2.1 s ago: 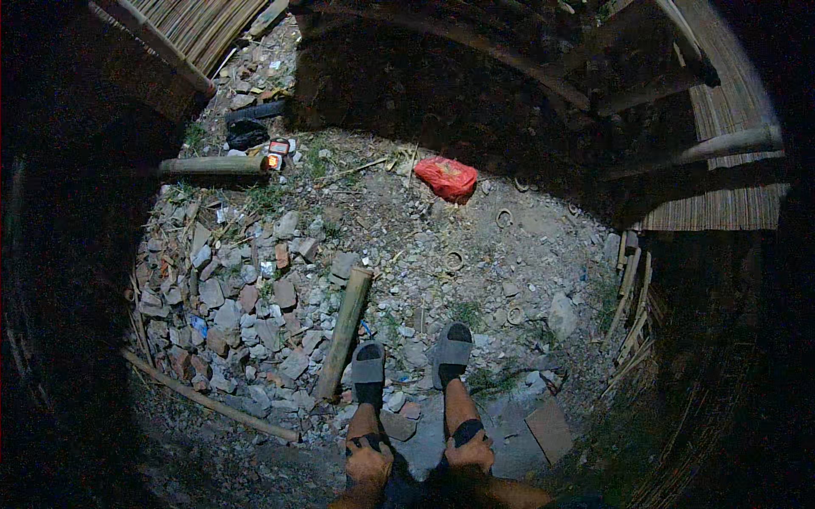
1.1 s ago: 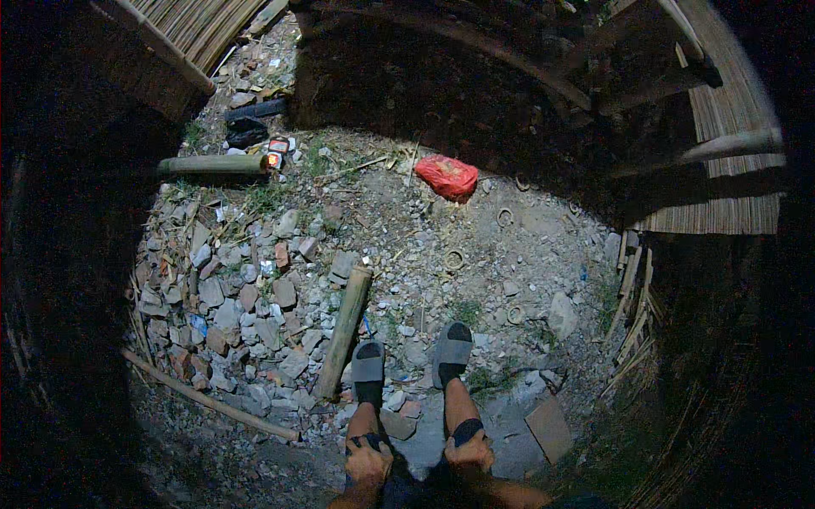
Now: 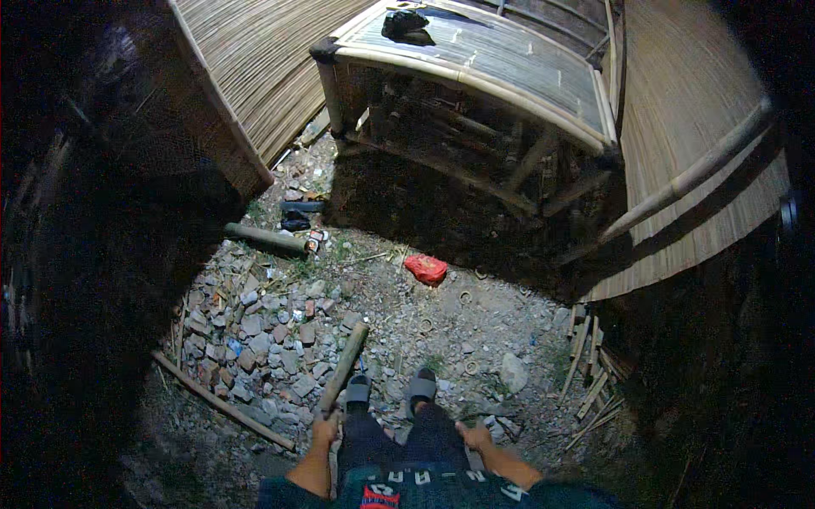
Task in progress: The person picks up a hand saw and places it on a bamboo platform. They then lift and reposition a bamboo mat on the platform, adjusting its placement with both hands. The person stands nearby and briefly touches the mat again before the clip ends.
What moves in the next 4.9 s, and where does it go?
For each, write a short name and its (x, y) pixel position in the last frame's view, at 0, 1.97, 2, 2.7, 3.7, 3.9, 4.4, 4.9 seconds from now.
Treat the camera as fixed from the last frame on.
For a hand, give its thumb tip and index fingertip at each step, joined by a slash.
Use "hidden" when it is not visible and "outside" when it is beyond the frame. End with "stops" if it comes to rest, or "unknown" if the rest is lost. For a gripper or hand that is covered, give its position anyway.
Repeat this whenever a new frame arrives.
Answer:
left hand: (339, 413)/(333, 412) (332, 394)/(329, 395) (330, 392)/(328, 393) (333, 383)/(333, 388) (332, 383)/(330, 386) (333, 387)/(330, 386) (331, 382)/(330, 382) (333, 380)/(330, 386)
right hand: (456, 424)/(473, 420) (477, 376)/(482, 384) (478, 379)/(483, 388) (484, 403)/(491, 413) (480, 414)/(489, 417) (477, 415)/(489, 421) stops

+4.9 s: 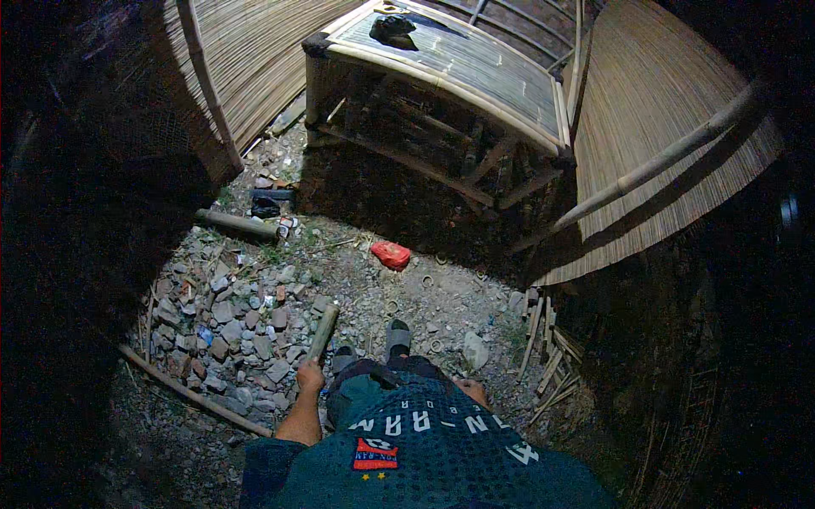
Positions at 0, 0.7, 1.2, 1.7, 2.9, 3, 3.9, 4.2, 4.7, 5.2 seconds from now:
left hand: (315, 359)/(312, 365) (317, 357)/(315, 367) (367, 288)/(369, 316) (396, 287)/(402, 324) (401, 295)/(408, 331) (408, 299)/(409, 336) (416, 309)/(419, 342) (412, 314)/(420, 338) (325, 346)/(320, 346) (323, 372)/(318, 372)
right hand: (452, 383)/(458, 389) (461, 387)/(462, 386) (432, 330)/(432, 339) (408, 351)/(401, 347) (402, 345)/(405, 337) (407, 340)/(407, 335) (405, 340)/(410, 342) (402, 345)/(407, 345) (457, 358)/(455, 354) (475, 338)/(460, 317)

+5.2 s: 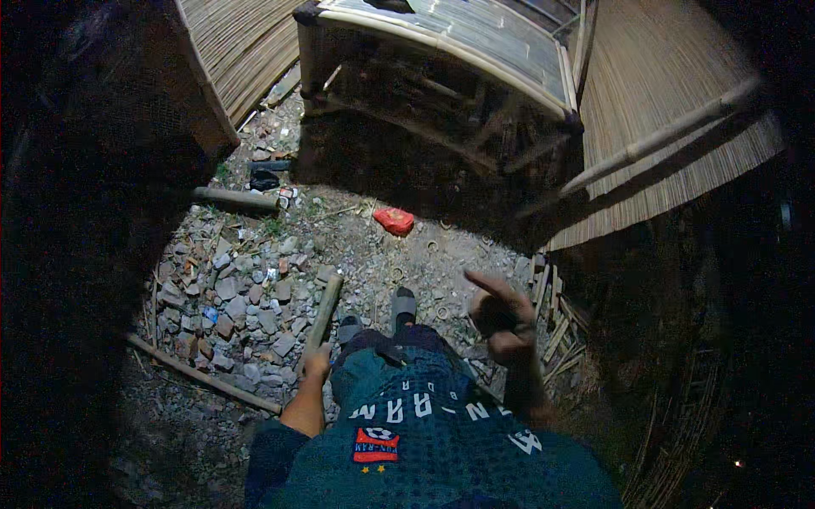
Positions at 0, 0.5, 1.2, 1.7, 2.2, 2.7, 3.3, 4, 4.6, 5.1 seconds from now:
right hand: (477, 311)/(461, 289) outside (459, 351)/(462, 348) (457, 367)/(463, 372) (459, 344)/(465, 353) (457, 348)/(464, 352) stops

